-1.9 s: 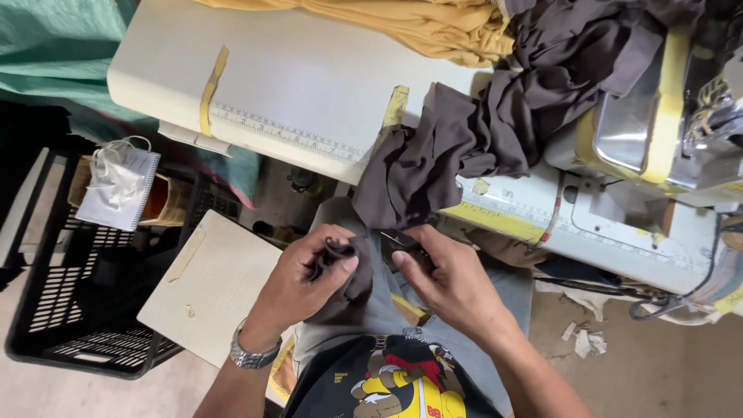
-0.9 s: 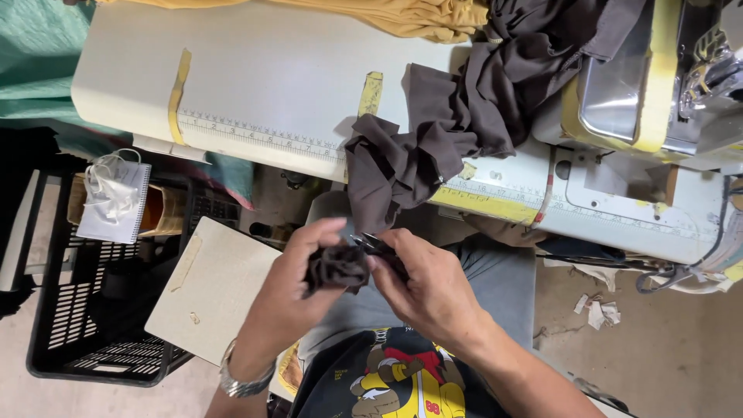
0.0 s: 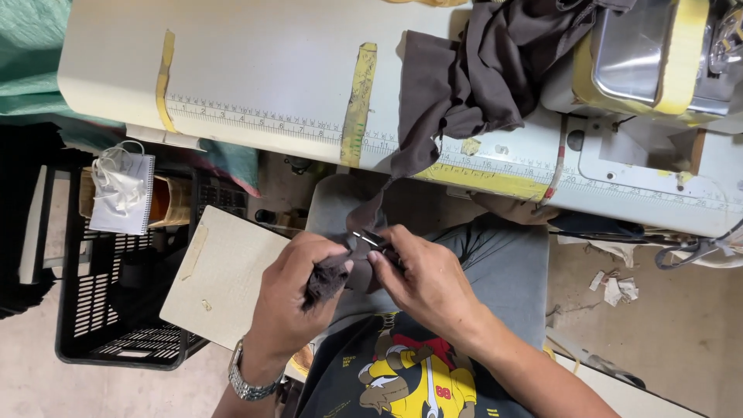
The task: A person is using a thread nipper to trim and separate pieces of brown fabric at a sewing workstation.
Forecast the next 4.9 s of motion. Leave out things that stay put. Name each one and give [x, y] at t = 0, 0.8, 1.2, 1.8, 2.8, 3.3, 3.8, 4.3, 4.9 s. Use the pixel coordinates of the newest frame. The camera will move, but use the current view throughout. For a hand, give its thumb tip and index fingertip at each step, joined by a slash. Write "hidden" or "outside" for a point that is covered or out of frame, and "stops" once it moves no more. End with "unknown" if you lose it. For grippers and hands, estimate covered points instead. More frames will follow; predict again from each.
black thread nipper: [378, 245] [413, 218] [418, 228] [447, 197] [469, 233] [518, 243] [482, 243] [499, 231] [469, 222]
chain of brown fabric pieces: [470, 87] [475, 79] [474, 96] [497, 86] [466, 138] [461, 150] [450, 174] [492, 96] [498, 77]
bunch of brown fabric pieces: [333, 276] [363, 259] [393, 237] [401, 258] [415, 257] [428, 246] [432, 267] [438, 248] [445, 235]
left hand: [347, 271]/[342, 253] [381, 253]/[381, 240] [397, 233]/[413, 196] [401, 261]/[413, 240] [426, 263]/[420, 244] [425, 242]/[441, 218] [436, 267]/[438, 243] [438, 252]/[450, 231] [448, 231]/[464, 198]
right hand: [376, 258]/[381, 248] [412, 231]/[415, 218] [419, 239]/[419, 225] [445, 212]/[452, 200] [458, 236]/[462, 223] [504, 249]/[503, 244] [470, 251]/[479, 244] [492, 240]/[496, 228] [462, 226]/[464, 216]

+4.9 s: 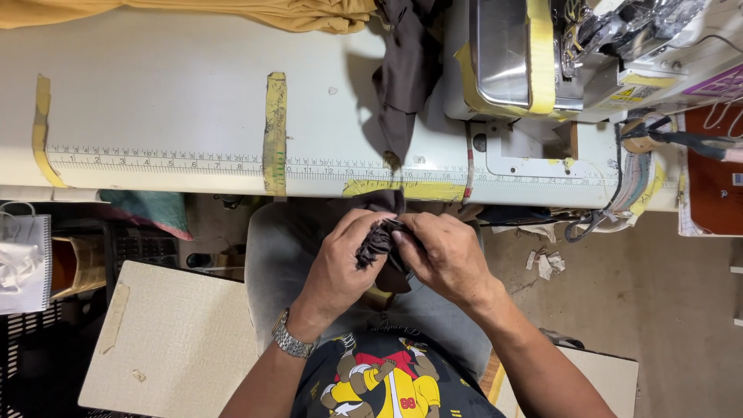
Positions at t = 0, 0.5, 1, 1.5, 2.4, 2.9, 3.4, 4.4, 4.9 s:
black thread nipper: [403, 229] [401, 204] [419, 231] [408, 194] [378, 106] [381, 258] [410, 242] [417, 234] [391, 252]
chain of brown fabric pieces: [403, 93] [399, 106] [398, 138] [394, 138] [391, 81] [393, 88] [394, 106] [394, 127] [394, 131]
bunch of brown fabric pieces: [378, 246] [372, 261] [383, 256] [376, 269] [177, 359] [188, 345] stops
bunch of brown fabric pieces: hidden hidden hidden hidden hidden [384, 225] [378, 243] [359, 278] [350, 278]
left hand: [384, 241]/[392, 208] [377, 265]/[386, 242] [392, 257]/[396, 239] [383, 275]/[385, 251] [230, 285]/[192, 264] [389, 231]/[395, 196] [372, 254]/[388, 228] [381, 272]/[383, 263] [374, 281]/[361, 239]
right hand: [397, 234]/[397, 224] [400, 216]/[403, 202] [424, 236]/[418, 224] [410, 203]/[412, 198] [382, 124]/[386, 108] [381, 265]/[380, 248] [403, 257]/[398, 243] [407, 245]/[412, 229] [383, 264]/[389, 250]

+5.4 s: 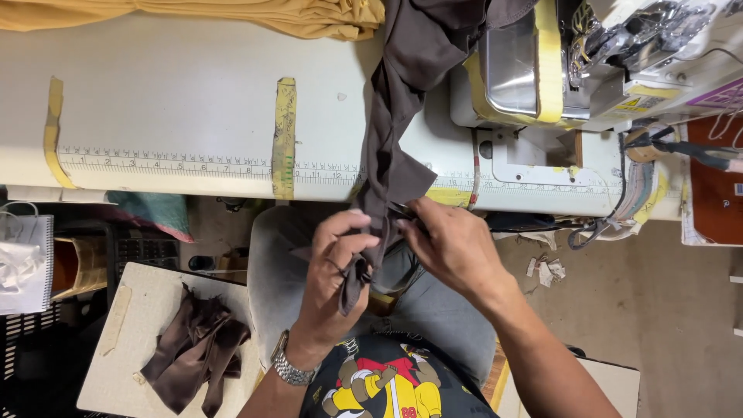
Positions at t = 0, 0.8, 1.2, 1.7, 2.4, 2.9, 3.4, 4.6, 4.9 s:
black thread nipper: [405, 212] [400, 213] [402, 255] [413, 225] [425, 198] [441, 192] [431, 197] [427, 226] [318, 280]
chain of brown fabric pieces: [397, 128] [404, 107] [407, 123] [427, 132] [436, 97] [444, 83] [445, 87] [368, 116] [355, 127]
bunch of brown fabric pieces: [358, 276] [369, 280] [371, 261] [379, 269] [351, 299] [365, 297] [362, 304] [211, 307] [205, 335]
left hand: [369, 258]/[377, 243] [372, 268]/[380, 248] [390, 243]/[384, 222] [386, 263]/[382, 220] [373, 284]/[367, 281] [392, 266]/[380, 249] [389, 270]/[377, 263] [226, 293]/[202, 276] [231, 318]/[212, 304]
right hand: [408, 228]/[409, 216] [404, 227]/[408, 214] [406, 255]/[403, 251] [412, 235]/[420, 229] [418, 209]/[432, 197] [435, 207]/[449, 199] [426, 212]/[447, 206] [420, 240]/[426, 229] [321, 293]/[335, 283]

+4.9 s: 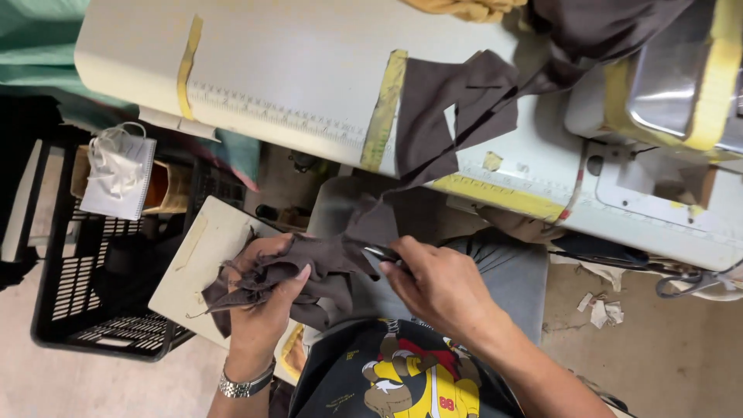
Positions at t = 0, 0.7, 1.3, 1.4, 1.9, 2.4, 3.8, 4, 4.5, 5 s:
black thread nipper: [385, 254] [418, 249] [431, 208] [458, 208] [470, 220] [483, 171] [475, 222] [497, 228] [460, 228] [501, 207]
chain of brown fabric pieces: [464, 110] [465, 107] [461, 109] [461, 109] [461, 109] [469, 101] [560, 74] [556, 78] [549, 78] [562, 76]
bunch of brown fabric pieces: [290, 276] [371, 260] [328, 256] [251, 265] [248, 279] [274, 291] stops
bunch of brown fabric pieces: hidden hidden hidden hidden hidden hidden [464, 215] [464, 216] [446, 217] [448, 225]
left hand: [304, 268]/[291, 250] [382, 257]/[391, 243] [326, 258]/[311, 240] [265, 265]/[248, 249] [294, 292]/[260, 261] [441, 173]/[430, 151] [470, 224]/[457, 222] [456, 230]/[441, 239] [443, 229]/[432, 236] [451, 240]/[439, 236]
right hand: [386, 268]/[401, 262] [420, 258]/[418, 248] [430, 221]/[438, 226] [453, 218]/[460, 217] [471, 224]/[470, 216] [482, 188]/[491, 174] [477, 237]/[477, 253] [487, 233]/[484, 229] [460, 239]/[463, 226] [493, 216]/[510, 212]

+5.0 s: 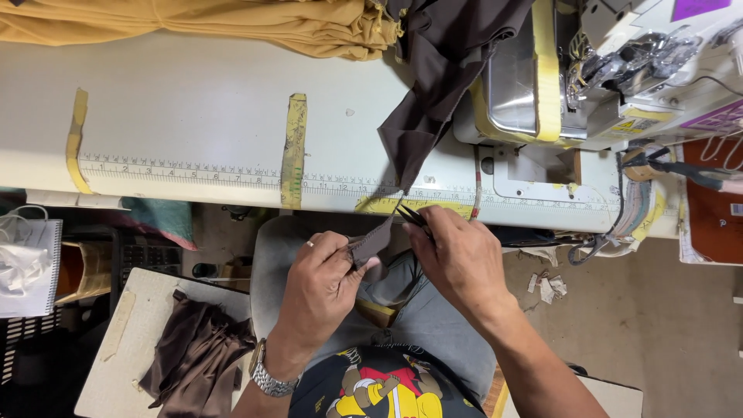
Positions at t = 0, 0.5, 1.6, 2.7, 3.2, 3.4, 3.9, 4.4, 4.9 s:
black thread nipper: [414, 218] [409, 253] [455, 161] [453, 209] [321, 202] [322, 213] [418, 147] [460, 127] [465, 45]
chain of brown fabric pieces: [432, 99] [443, 103] [462, 67] [356, 89] [401, 111] [404, 110] [425, 75] [445, 17] outside
bunch of brown fabric pieces: [369, 246] [397, 231] [421, 178] [108, 222] [255, 284] [309, 230] [364, 212] [417, 153] [410, 127]
left hand: [374, 259]/[364, 258] [405, 254]/[406, 236] [425, 192]/[428, 161] [58, 226]/[33, 197] [252, 294]/[245, 259] [321, 248]/[321, 187] [341, 222]/[354, 218] [426, 150]/[439, 124] [411, 114]/[427, 87]
right hand: [410, 228]/[424, 221] [416, 260]/[413, 250] [447, 172]/[451, 153] [444, 223]/[446, 200] [325, 225]/[331, 199] [330, 231]/[335, 210] [417, 165]/[426, 159] [457, 143]/[459, 135] [464, 70]/[478, 77]

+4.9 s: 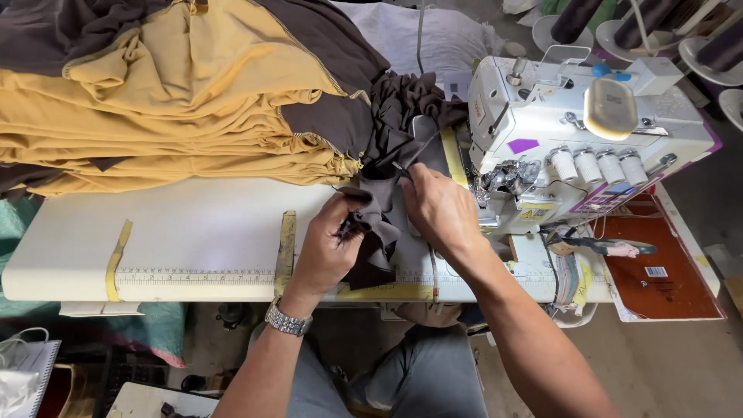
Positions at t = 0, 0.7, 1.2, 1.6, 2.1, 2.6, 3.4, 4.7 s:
black thread nipper: [404, 173] [467, 246] [446, 257] [447, 261] [449, 266] [448, 258] [300, 374] [373, 281]
chain of brown fabric pieces: [404, 128] [408, 144] [408, 144] [419, 105] [432, 81] [407, 133] [359, 229] [369, 208]
bunch of brown fabric pieces: [369, 226] outside outside [185, 411] stops
left hand: [367, 218]/[375, 201] outside/[157, 408] [281, 295]/[283, 272] [429, 138]/[424, 146] [418, 30]/[426, 38] unknown
right hand: [405, 188]/[417, 191] [456, 254]/[460, 246] [435, 262]/[448, 267] [436, 269]/[450, 259] [440, 267]/[452, 268] [439, 259]/[448, 253] [302, 387]/[299, 367] [370, 294]/[372, 284]

